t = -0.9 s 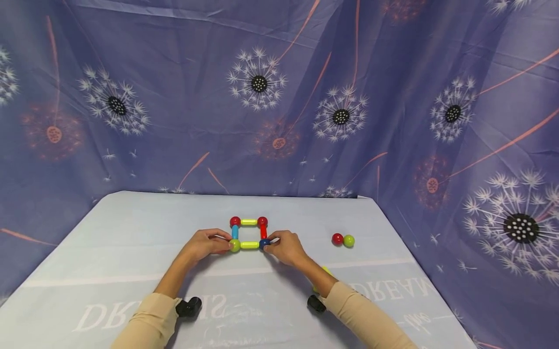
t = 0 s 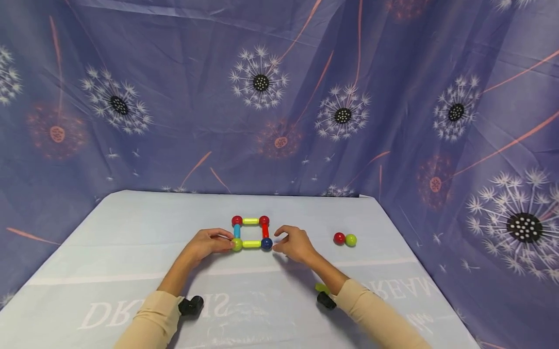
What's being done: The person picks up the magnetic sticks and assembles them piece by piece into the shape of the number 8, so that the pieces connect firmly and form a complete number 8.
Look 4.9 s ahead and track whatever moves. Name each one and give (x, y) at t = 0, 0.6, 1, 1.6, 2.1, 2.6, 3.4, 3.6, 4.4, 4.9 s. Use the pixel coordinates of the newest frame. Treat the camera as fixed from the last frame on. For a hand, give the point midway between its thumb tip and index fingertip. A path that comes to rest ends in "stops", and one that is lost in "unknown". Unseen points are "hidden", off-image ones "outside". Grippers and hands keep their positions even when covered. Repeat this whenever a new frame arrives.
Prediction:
yellow-green magnetic stick: hidden (330, 275) (330, 275) (330, 275) (330, 274) (329, 274) (310, 257) (300, 253) (261, 254) (249, 256)
right hand: (274, 244) (301, 250) (318, 261) (327, 272) (326, 276) (327, 277) (308, 257) (297, 252) (259, 255) (246, 257)

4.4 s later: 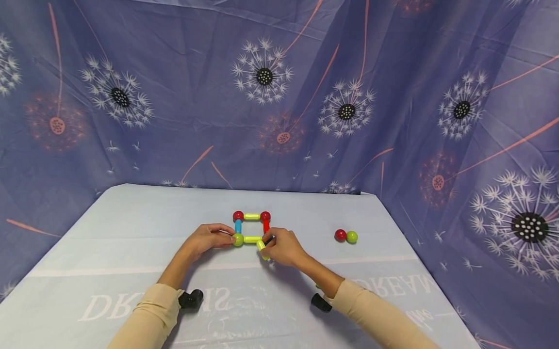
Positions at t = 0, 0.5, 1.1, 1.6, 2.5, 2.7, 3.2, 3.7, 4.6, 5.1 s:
yellow-green magnetic stick: (263, 250) (250, 252) (242, 253) (240, 253) stops
right hand: (261, 251) (248, 253) (240, 255) (238, 254) (236, 256) (236, 256) (235, 256) (235, 257) (250, 252) (279, 242)

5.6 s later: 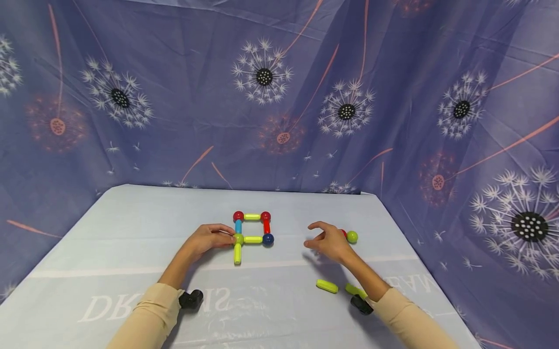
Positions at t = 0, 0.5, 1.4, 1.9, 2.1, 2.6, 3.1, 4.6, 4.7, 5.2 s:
red magnetic ball: (343, 233) (343, 233) (341, 235) (340, 236) (339, 236) (336, 237) (323, 236) (272, 250) (267, 252) (252, 260)
right hand: (307, 237) (328, 234) (341, 237) (340, 239) (340, 239) (336, 240) (323, 241) (269, 256) (265, 257) (249, 266)

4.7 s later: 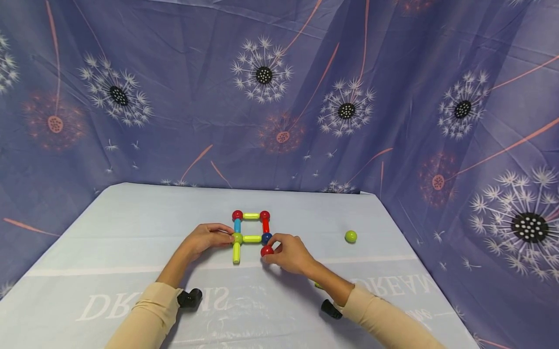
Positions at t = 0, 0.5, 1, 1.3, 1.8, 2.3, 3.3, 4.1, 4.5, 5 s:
red magnetic ball: (266, 252) (251, 260) (242, 266) (240, 268) stops
left hand: (232, 238) (232, 238) (232, 238) (232, 237) (232, 237) (231, 237) (230, 251) (236, 268) stops
right hand: (264, 257) (248, 266) (239, 273) (237, 274) (236, 274) (236, 274) (236, 274) (263, 266) (284, 260) (306, 263)

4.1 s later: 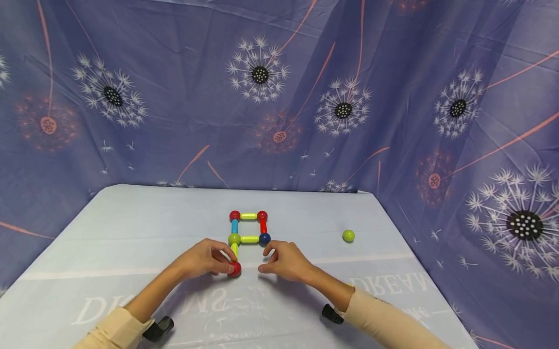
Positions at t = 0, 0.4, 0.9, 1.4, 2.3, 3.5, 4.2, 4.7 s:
yellow-green magnetic stick: (323, 284) (323, 284) (323, 284) (323, 284) (322, 285) (286, 271) (266, 267) (257, 268)
right hand: (260, 266) (282, 260) (304, 263) (315, 279) (322, 291) (286, 275) (264, 272) (255, 274)

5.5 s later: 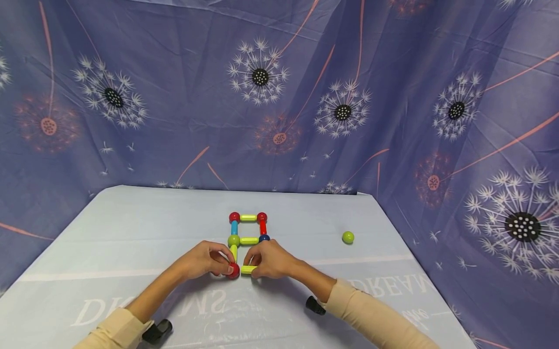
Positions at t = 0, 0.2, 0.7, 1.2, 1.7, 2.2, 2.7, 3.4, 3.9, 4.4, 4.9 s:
right hand: (247, 275) (247, 275) (247, 275) (247, 275) (250, 271) (267, 257) (287, 247) (325, 235) (342, 230) (349, 233) (349, 236)

